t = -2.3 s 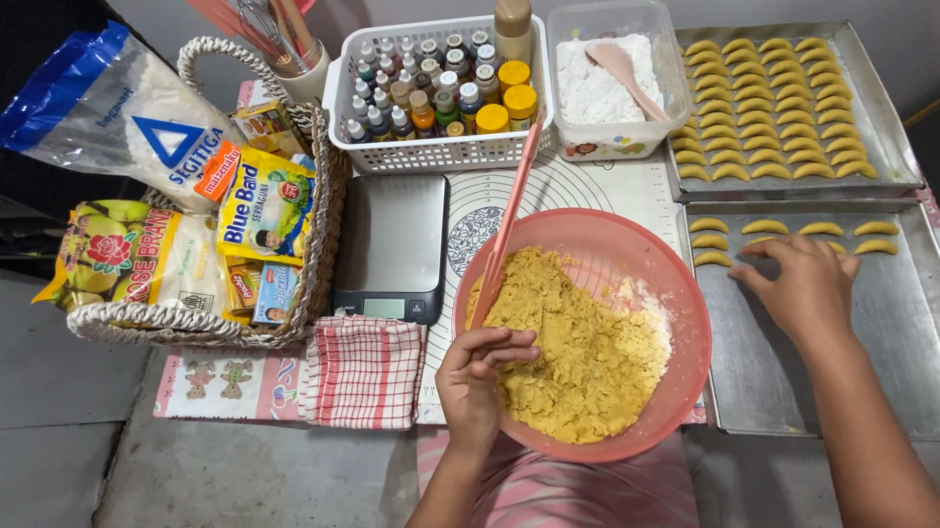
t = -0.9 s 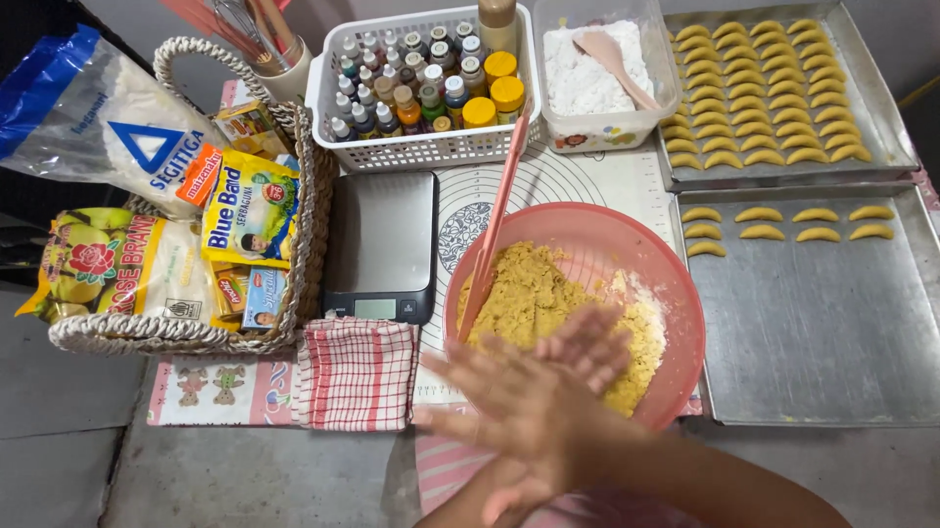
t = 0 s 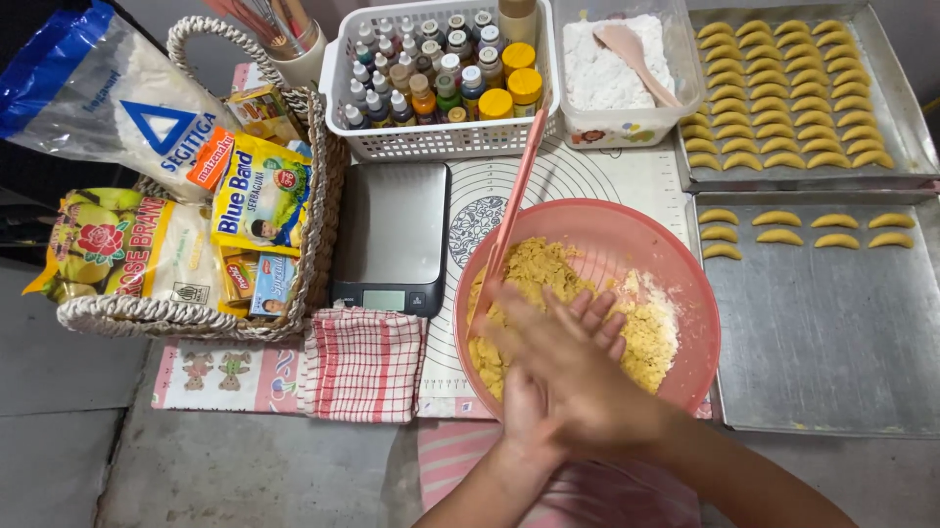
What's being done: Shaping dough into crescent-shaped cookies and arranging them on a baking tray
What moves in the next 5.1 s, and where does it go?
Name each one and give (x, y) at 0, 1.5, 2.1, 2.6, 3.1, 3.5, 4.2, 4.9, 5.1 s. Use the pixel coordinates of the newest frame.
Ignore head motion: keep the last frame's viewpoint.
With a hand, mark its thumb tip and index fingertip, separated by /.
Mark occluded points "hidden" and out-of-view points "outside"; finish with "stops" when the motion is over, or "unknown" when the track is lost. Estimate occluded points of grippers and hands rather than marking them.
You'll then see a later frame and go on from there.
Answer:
crescent-shaped dough piece: hidden hidden (571, 392) (559, 385) (534, 388) hidden hidden (526, 393) (511, 401)
left hand: (532, 340)/(590, 297) (532, 337)/(575, 289) (544, 324)/(600, 298) (542, 325)/(587, 285) (527, 319)/(580, 286) (522, 318)/(576, 286) (502, 323)/(564, 286) (465, 333)/(529, 283) (437, 376)/(489, 302)
right hand: (538, 428)/(480, 324) (492, 505)/(441, 390) (599, 350)/(560, 249) (560, 376)/(535, 263) (518, 473)/(490, 329) (624, 350)/(543, 253) (496, 471)/(438, 405) (497, 446)/(471, 330) (514, 420)/(505, 338)

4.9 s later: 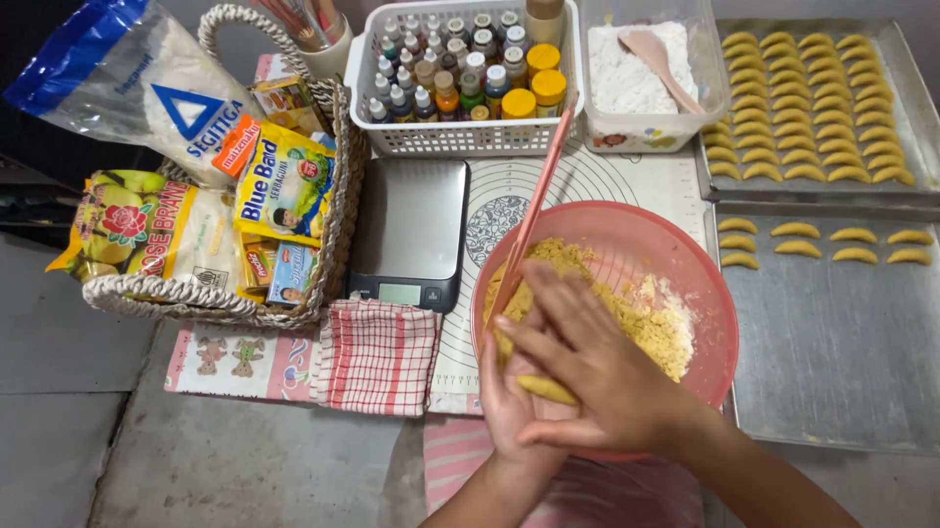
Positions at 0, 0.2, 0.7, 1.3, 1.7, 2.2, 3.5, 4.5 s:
crescent-shaped dough piece: (546, 389) (530, 395) (543, 440) (579, 446) (590, 444) (600, 444) (796, 265) (798, 264)
left hand: (486, 327)/(552, 280) (460, 367)/(515, 296) (472, 485)/(482, 355) (558, 446)/(601, 369) (578, 463)/(619, 386) (575, 456)/(624, 385) (552, 376)/(534, 288) (545, 367)/(536, 297)
right hand: (517, 440)/(496, 324) (533, 416)/(529, 334) (542, 434)/(541, 404) (575, 437)/(576, 411) (595, 441)/(585, 409) (603, 443)/(593, 412) (799, 272)/(810, 254) (814, 284)/(848, 271)

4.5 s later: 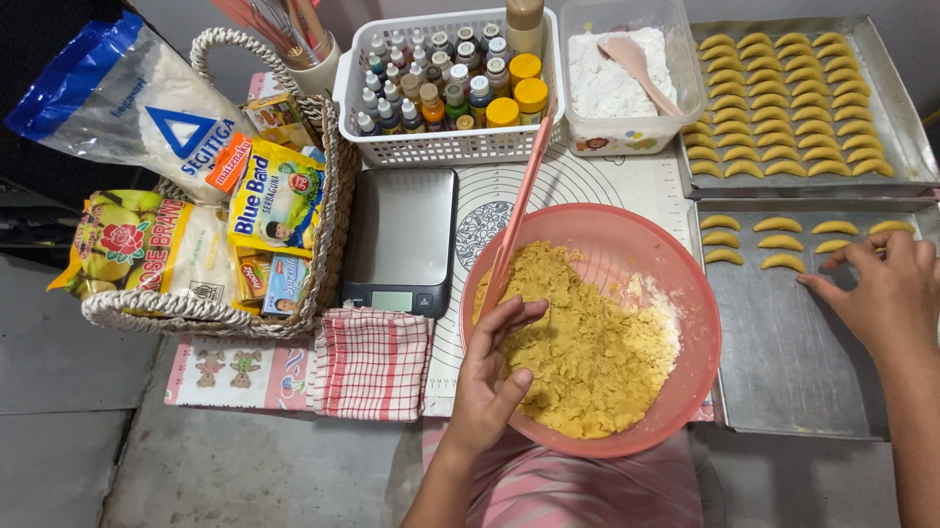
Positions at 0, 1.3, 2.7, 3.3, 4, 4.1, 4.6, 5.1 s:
left hand: (527, 368)/(520, 301) (532, 357)/(522, 302) (526, 324)/(529, 295) stops
right hand: (801, 280)/(834, 266) (805, 279)/(835, 265) (602, 378)/(605, 353) (602, 377)/(606, 351) (602, 380)/(605, 354) (600, 382)/(602, 354) (586, 333)/(573, 287) (558, 309)/(554, 265)

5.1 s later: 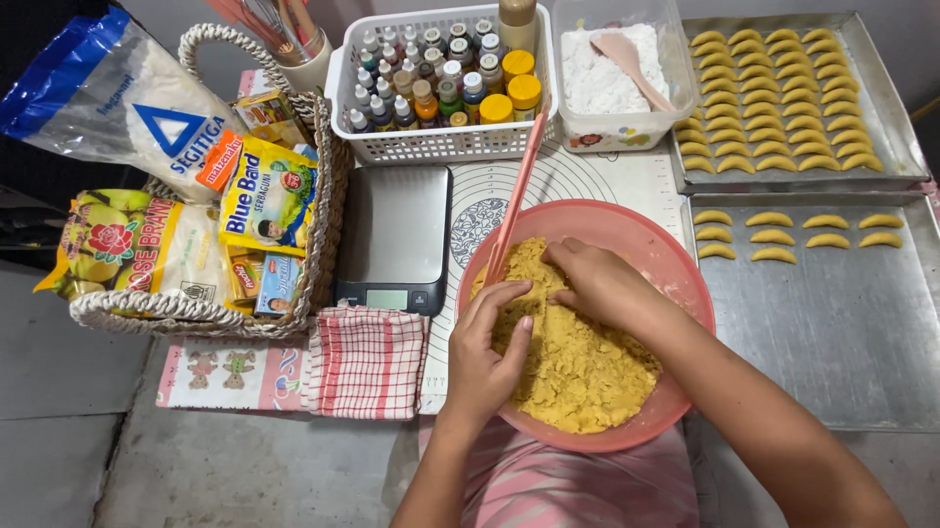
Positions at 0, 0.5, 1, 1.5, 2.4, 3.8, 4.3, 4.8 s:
right hand: (554, 304)/(550, 260) (557, 281)/(550, 261) (567, 263)/(552, 250) (571, 267)/(563, 248) (582, 250)/(554, 239) (568, 268)/(560, 258) (569, 267)/(558, 247) (565, 271)/(559, 261)

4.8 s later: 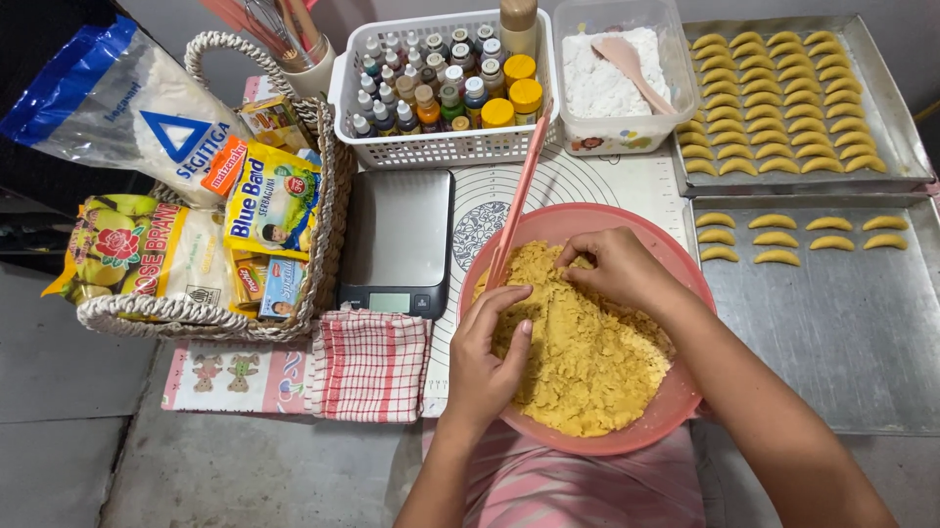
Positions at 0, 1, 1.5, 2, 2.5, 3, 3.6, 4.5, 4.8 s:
right hand: (567, 274)/(562, 264) (566, 274)/(557, 268) (561, 264)/(549, 264) (569, 267)/(558, 265) (581, 261)/(557, 257) (582, 265)/(556, 257) (581, 271)/(559, 259) (586, 256)/(560, 249) (573, 249)/(559, 243)

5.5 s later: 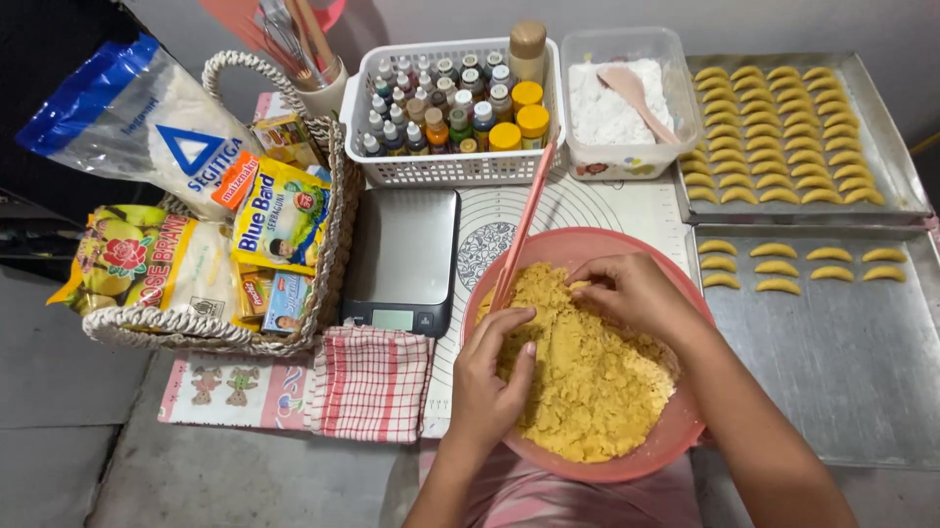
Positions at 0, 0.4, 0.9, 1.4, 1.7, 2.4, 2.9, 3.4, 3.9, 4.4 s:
right hand: (574, 292)/(566, 285) (587, 276)/(572, 273) (640, 360)/(626, 346) (620, 361)/(611, 330) (617, 355)/(612, 342) (647, 382)/(625, 356) (632, 399)/(622, 378) (623, 391)/(607, 373) (622, 391)/(612, 374) (629, 386)/(621, 362)

